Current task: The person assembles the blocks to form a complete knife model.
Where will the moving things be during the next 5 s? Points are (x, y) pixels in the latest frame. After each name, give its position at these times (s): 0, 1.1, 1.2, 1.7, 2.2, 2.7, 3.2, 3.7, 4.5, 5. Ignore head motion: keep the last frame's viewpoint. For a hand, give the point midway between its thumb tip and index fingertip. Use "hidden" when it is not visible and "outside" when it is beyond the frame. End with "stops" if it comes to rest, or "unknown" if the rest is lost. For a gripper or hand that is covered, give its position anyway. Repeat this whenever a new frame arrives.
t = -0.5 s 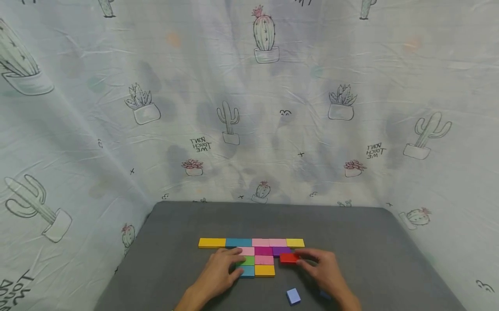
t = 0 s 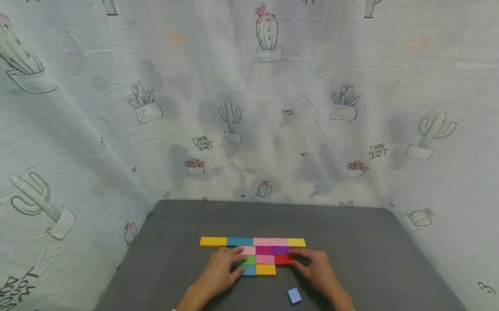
small light blue square block: (327, 291) (327, 291) (327, 291) (327, 291) (327, 291) (328, 289) (329, 289) (328, 272) (301, 249) (297, 250)
right hand: (288, 261) (286, 260) (289, 260) (316, 275) (334, 291) (330, 292) (329, 293) (328, 276) (301, 251) (296, 251)

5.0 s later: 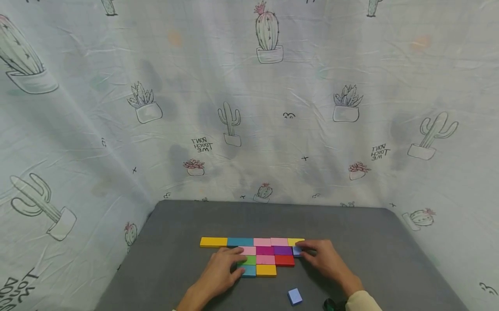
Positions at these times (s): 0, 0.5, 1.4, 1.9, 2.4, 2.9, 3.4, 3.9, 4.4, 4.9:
small light blue square block: (296, 296) (296, 296) (296, 296) (296, 296) (296, 296) (296, 296) (296, 296) (297, 302) (298, 296) (290, 279)
right hand: (297, 253) (296, 254) (297, 256) (297, 255) (303, 256) (315, 280) (303, 296) (298, 303) (299, 300) (290, 285)

